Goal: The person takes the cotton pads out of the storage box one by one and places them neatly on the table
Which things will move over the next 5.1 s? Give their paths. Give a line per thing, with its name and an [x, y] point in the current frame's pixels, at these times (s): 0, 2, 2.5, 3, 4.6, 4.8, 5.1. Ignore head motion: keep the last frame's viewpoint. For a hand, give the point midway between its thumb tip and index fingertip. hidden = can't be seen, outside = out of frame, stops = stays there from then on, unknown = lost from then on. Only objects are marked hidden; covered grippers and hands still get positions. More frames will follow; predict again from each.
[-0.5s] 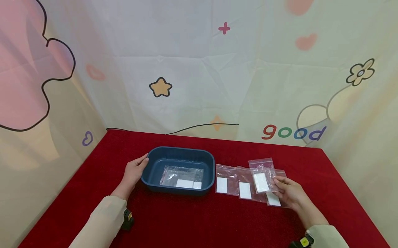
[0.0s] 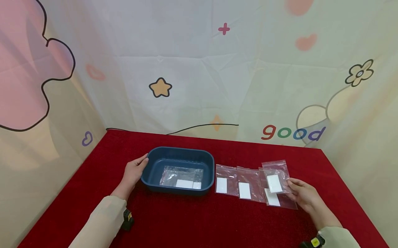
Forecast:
clear zip bag with white cotton pad: [277, 177] hidden hidden hidden [299, 187] stops

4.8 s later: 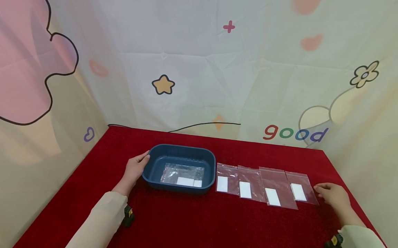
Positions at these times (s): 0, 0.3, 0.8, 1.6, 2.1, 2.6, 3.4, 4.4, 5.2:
right hand: [311, 183] [311, 175] [301, 164] [277, 152] [257, 148] [240, 143] [215, 139] [190, 147] [183, 158]

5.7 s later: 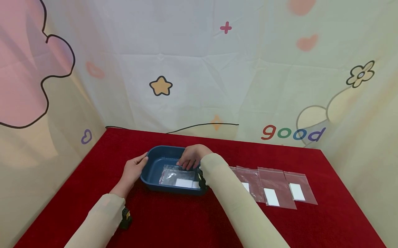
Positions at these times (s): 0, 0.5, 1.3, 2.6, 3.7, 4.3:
clear zip bag with white cotton pad: [177, 176] [177, 177] [176, 173] [180, 162] [191, 161] [199, 175]
right hand: [182, 163] [183, 168] [184, 164] [188, 152] [203, 156] [209, 170]

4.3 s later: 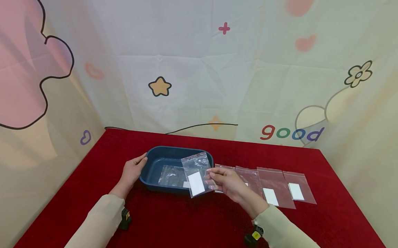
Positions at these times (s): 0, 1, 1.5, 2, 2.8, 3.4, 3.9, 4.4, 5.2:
clear zip bag with white cotton pad: [198, 175] [221, 192] [226, 200] [228, 204] [225, 209] stops
right hand: [208, 171] [229, 188] [234, 195] [236, 201] [232, 207] [234, 208] [234, 208] [235, 208] [238, 200]

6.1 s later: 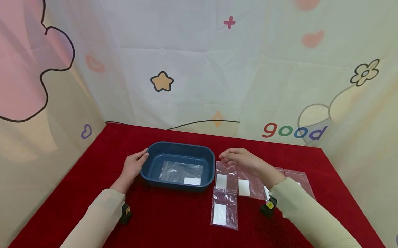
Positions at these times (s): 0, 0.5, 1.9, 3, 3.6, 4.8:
right hand: [221, 156] [206, 144] [182, 147] [182, 157] [186, 164] [186, 161]

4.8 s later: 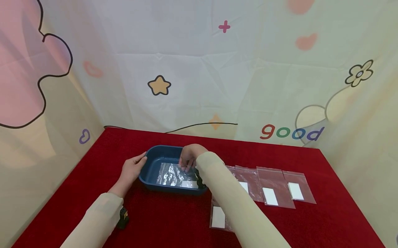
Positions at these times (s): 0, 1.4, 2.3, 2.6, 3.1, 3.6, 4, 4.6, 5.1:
larger clear zip bag with white cotton pad: [178, 176] [182, 168] [180, 159] [183, 157] [188, 158] [192, 166] [198, 172] [210, 182] [223, 186]
right hand: [184, 164] [185, 156] [186, 146] [190, 145] [199, 146] [204, 155] [209, 163] [220, 173] [232, 179]

